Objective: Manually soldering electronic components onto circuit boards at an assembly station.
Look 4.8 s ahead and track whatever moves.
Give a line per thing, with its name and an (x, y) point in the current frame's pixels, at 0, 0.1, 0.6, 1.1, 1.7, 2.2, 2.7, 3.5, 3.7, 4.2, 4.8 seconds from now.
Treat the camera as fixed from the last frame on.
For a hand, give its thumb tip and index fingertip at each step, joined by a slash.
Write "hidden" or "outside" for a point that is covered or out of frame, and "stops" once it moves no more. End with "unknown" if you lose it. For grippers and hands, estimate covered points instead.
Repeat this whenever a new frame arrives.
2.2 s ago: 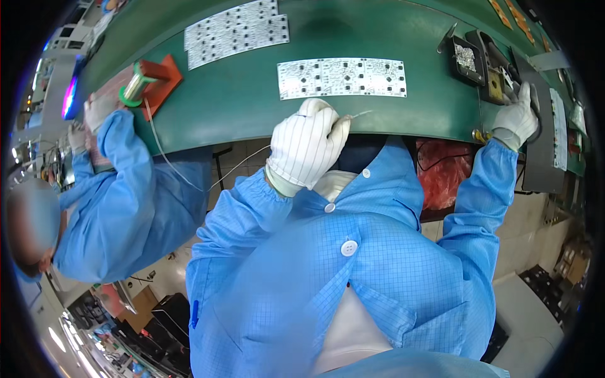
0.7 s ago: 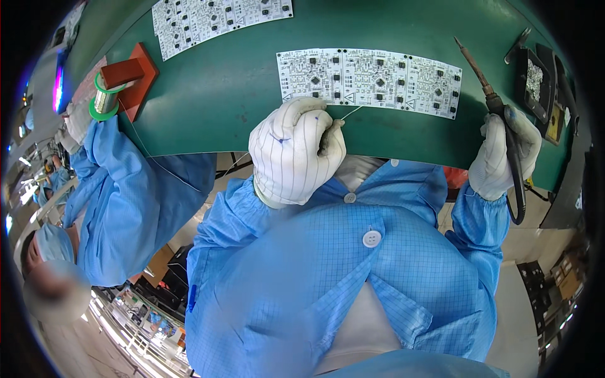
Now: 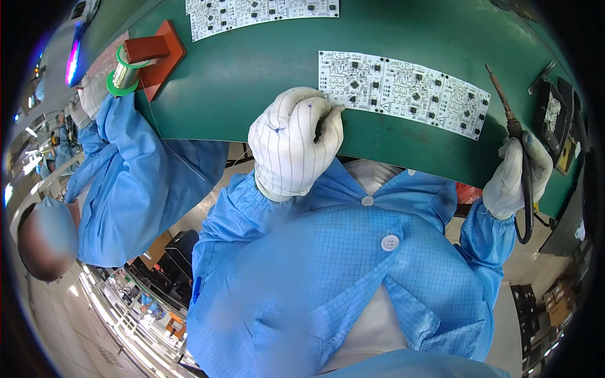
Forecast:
soldering iron: (514, 128) (506, 127) (498, 102) (434, 60) (425, 56) (436, 57) (565, 151) (536, 127) (541, 117) (527, 113) (534, 120)
solder wire: (194, 170) (193, 172) (185, 165) (194, 177) (193, 175) (190, 176) (173, 188) (184, 189) (184, 194) (182, 195) (214, 160)
left hand: (329, 111)/(324, 111) (326, 106)/(322, 104) (313, 93)/(305, 91) (331, 92)/(325, 84) (333, 89)/(326, 83) (333, 90)/(324, 86) (265, 72)/(257, 77) (281, 68)/(268, 72) (279, 71)/(267, 77) (279, 75)/(267, 81) (278, 72)/(268, 69)
right hand: (514, 141)/(522, 135) (507, 139)/(516, 131) (507, 116)/(512, 101) (453, 71)/(449, 55) (444, 61)/(436, 46) (455, 64)/(449, 49) (555, 157)/(562, 151) (530, 112)/(534, 99) (533, 106)/(539, 94) (520, 102)/(524, 90) (525, 99)/(526, 83)

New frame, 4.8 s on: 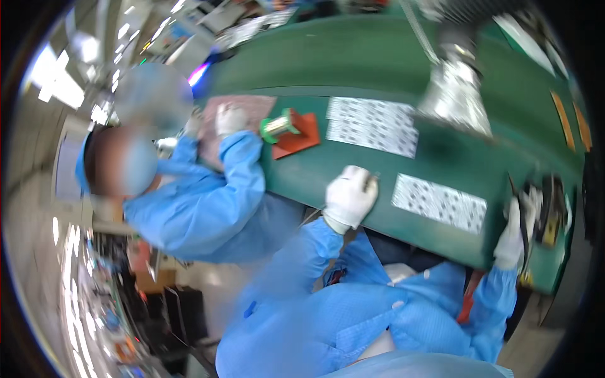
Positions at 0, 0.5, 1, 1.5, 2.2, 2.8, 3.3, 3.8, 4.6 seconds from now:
soldering iron: (522, 215) (532, 224) (535, 219) (529, 219) (527, 215) (527, 222) (523, 209) (532, 214) (525, 208)
solder wire: (310, 217) (273, 226) (302, 224) (271, 227) (273, 230) (270, 226) (300, 225) (275, 226) (246, 214)
left hand: (374, 180)/(369, 176) (384, 181)/(376, 180) (381, 176)/(372, 176) (376, 180)/(369, 176) (381, 182)/(375, 177) (381, 186)/(375, 180) (374, 178)/(370, 174) (385, 180)/(377, 178) (171, 259)/(184, 253)
right hand: (514, 203)/(517, 192) (526, 206)/(530, 197) (527, 205)/(530, 194) (522, 206)/(525, 196) (524, 206)/(529, 196) (523, 209)/(523, 201) (519, 206)/(522, 192) (526, 203)/(528, 193) (525, 207)/(527, 194)

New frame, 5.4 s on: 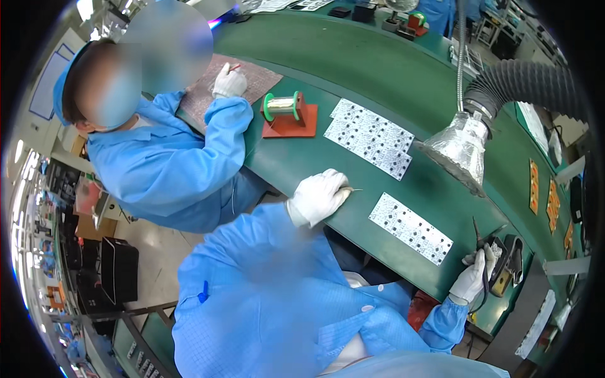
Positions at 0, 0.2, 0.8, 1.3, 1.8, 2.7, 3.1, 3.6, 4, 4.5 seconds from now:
soldering iron: (483, 260) (485, 257) (485, 255) (483, 256) (489, 259) (479, 253) (458, 256) stops
solder wire: (233, 194) (260, 197) (355, 207) (238, 193) (243, 191) (242, 176) (252, 184) (253, 190) (248, 184) (234, 201)
left hand: (345, 190)/(343, 183) (303, 136)/(311, 123) (346, 201)/(340, 193) (358, 175)/(354, 171) (363, 176)/(361, 170) (359, 175)/(352, 173) (390, 200)/(374, 188) (384, 198)/(379, 193) (381, 185)/(368, 177) (354, 162)/(352, 159)
right hand: (482, 252)/(484, 243) (484, 253)/(485, 245) (483, 248)/(486, 239) (482, 248)/(484, 241) (487, 245)/(487, 239) (478, 241)/(481, 232) (456, 241)/(461, 240) stops

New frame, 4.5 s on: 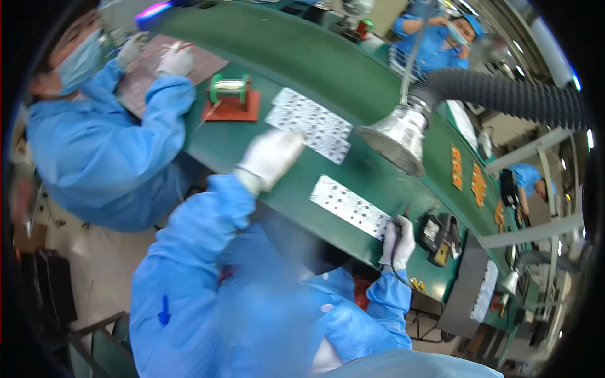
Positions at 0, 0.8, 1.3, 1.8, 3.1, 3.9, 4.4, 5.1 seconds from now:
solder wire: (178, 184) (178, 180) (183, 173) (181, 172) hidden (213, 123) (231, 131) (217, 128)
left hand: (302, 146)/(299, 144) (317, 171)/(305, 169) (317, 174)/(306, 170) (315, 173)/(305, 169) (313, 182)/(303, 177) (297, 176)/(288, 172) (263, 193)/(259, 194) (297, 191)/(286, 183)

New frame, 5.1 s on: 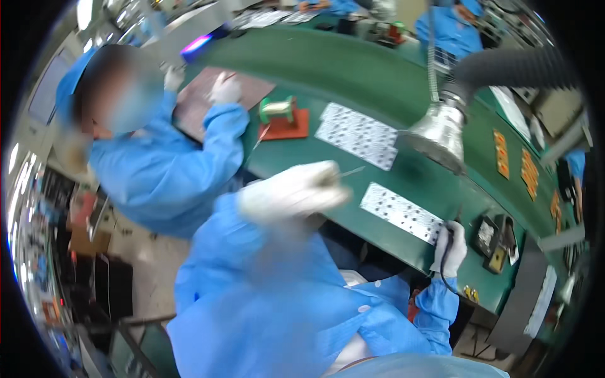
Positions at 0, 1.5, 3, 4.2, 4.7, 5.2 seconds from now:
soldering iron: (450, 236) (438, 227) (464, 227) (450, 232) stops
solder wire: (251, 156) (249, 184) (294, 185) (239, 198) (241, 204) (272, 178)
white circuit board panel: (402, 214) (390, 204) (406, 212) (310, 67) stops
left hand: (331, 201)/(322, 195) (356, 191)/(347, 183) (382, 189)/(367, 188) (358, 181)/(346, 178) (359, 181)/(348, 178) (263, 59)/(283, 74)
right hand: (443, 227)/(445, 223) (427, 222)/(440, 215) (453, 229)/(463, 223) (439, 222)/(442, 219) stops

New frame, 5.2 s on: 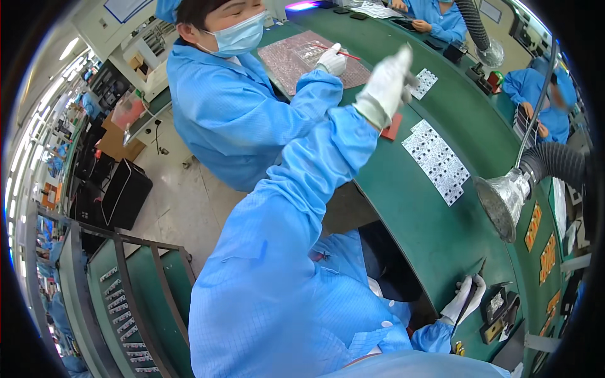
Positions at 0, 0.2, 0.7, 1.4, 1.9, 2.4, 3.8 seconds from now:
soldering iron: (473, 288) (472, 291) (469, 289) (519, 274) (539, 275) (555, 275) hidden
solder wire: (359, 163) (387, 159) (371, 71) (365, 144) (366, 138) (350, 137) (364, 134)
white circuit board panel with orange back: (533, 227) (533, 227) (533, 227) (533, 227) (539, 211) (536, 243) (479, 264)
left hand: (407, 55)/(412, 77) (422, 61)/(426, 89) outside (432, 283)/(429, 268) (441, 283)/(436, 269) (439, 286)/(436, 274) (438, 271)/(442, 255)
right hand: (470, 277)/(472, 275) (469, 279)/(473, 277) (467, 279)/(470, 278) (517, 259)/(525, 258) (530, 234)/(536, 228) (561, 262)/(567, 255) (540, 249)/(543, 246)

